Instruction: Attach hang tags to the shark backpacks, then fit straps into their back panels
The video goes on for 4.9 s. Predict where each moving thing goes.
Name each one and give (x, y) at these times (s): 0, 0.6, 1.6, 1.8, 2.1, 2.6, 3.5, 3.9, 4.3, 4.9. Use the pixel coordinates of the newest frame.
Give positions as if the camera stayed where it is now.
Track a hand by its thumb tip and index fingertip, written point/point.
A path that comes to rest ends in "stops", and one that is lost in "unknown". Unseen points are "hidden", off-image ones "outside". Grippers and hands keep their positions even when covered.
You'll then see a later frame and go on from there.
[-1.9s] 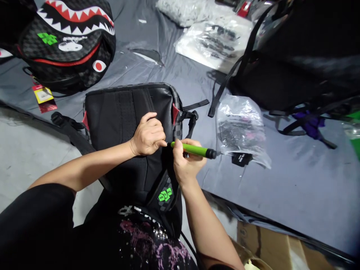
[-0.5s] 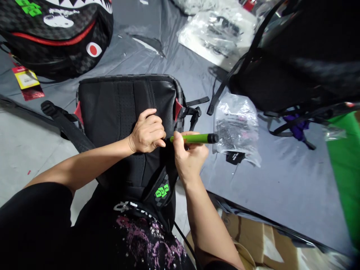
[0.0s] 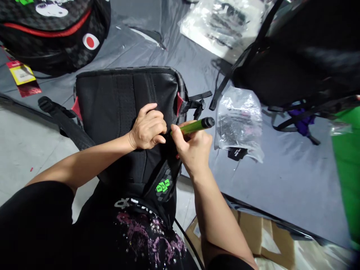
green pen-shaped tool: (193, 127) (195, 126) (197, 138) (194, 136) (198, 152) (200, 171) (204, 211) (217, 201) (209, 184) (203, 174)
black checkered shark backpack: (129, 131) (129, 130) (131, 137) (132, 138) (135, 150) (169, 208) (171, 202) (169, 192) (170, 188) (167, 184)
left hand: (165, 144)/(163, 135) (164, 144)/(162, 135) (165, 145)/(163, 136) (166, 144)/(164, 136) (172, 124)/(157, 114) (230, 187)/(186, 171) (180, 156)/(230, 135) (183, 152)/(225, 128) (185, 150)/(223, 121) (186, 146)/(220, 120)
right hand: (173, 126)/(176, 133) (176, 127)/(178, 134) (175, 134)/(177, 136) (175, 133)/(176, 134) (174, 147)/(178, 140) unknown

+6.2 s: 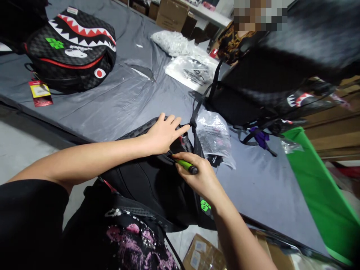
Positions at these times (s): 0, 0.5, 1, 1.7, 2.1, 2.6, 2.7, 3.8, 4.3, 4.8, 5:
green pen-shaped tool: (185, 164) (182, 166) (180, 165) (182, 164) (181, 164) (182, 165) (169, 159) (167, 158) stops
left hand: (171, 146)/(188, 125) (170, 145)/(188, 126) (170, 145)/(188, 125) (171, 145)/(188, 126) (170, 146)/(187, 126) (156, 147)/(181, 120) (153, 149)/(181, 117) (149, 137)/(174, 111) stops
right hand: (178, 163)/(171, 157) (174, 161)/(171, 156) (174, 159)/(172, 157) (174, 161)/(171, 157) (174, 160)/(171, 156) (172, 161)/(170, 155) (165, 157)/(162, 151) (161, 154)/(159, 148) (161, 153)/(159, 147) (163, 157)/(159, 148) (162, 157)/(157, 147)

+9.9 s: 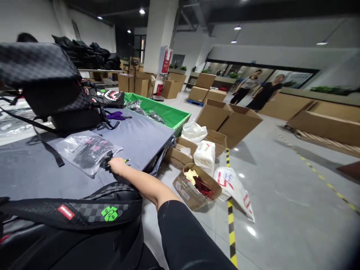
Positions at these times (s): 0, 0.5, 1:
green pen-shaped tool: (125, 160) (98, 175) (22, 218)

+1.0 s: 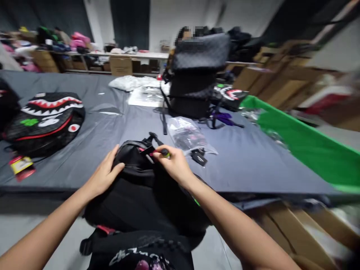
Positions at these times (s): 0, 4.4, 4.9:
black checkered shark backpack: (146, 191) (149, 117) (149, 117)
shark backpack with hang tag: (45, 122) (54, 119) (50, 123)
left hand: (121, 162)/(118, 145) (71, 133)/(59, 121) outside

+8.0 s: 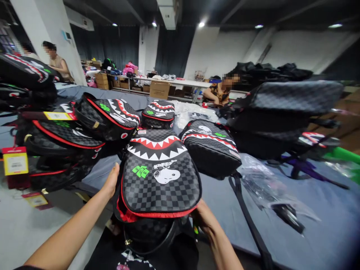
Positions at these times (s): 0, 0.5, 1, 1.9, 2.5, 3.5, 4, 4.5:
green pen-shaped tool: hidden (155, 194) (173, 195) (197, 197) (173, 203) (198, 183) (195, 181) (197, 179)
shark backpack with open red-lined flap: (159, 184) (154, 187) (151, 182) (149, 181) (141, 179) (140, 174) stops
left hand: (124, 161)/(130, 165) (109, 174)/(114, 171) (153, 239)/(157, 217) (191, 174)/(187, 169) (177, 170)/(166, 163) (178, 175)/(170, 174) stops
right hand: (187, 199)/(186, 201) (138, 196)/(137, 176) (183, 211)/(183, 211) (191, 189)/(192, 183) (169, 198)/(173, 188) (183, 175)/(182, 180) stops

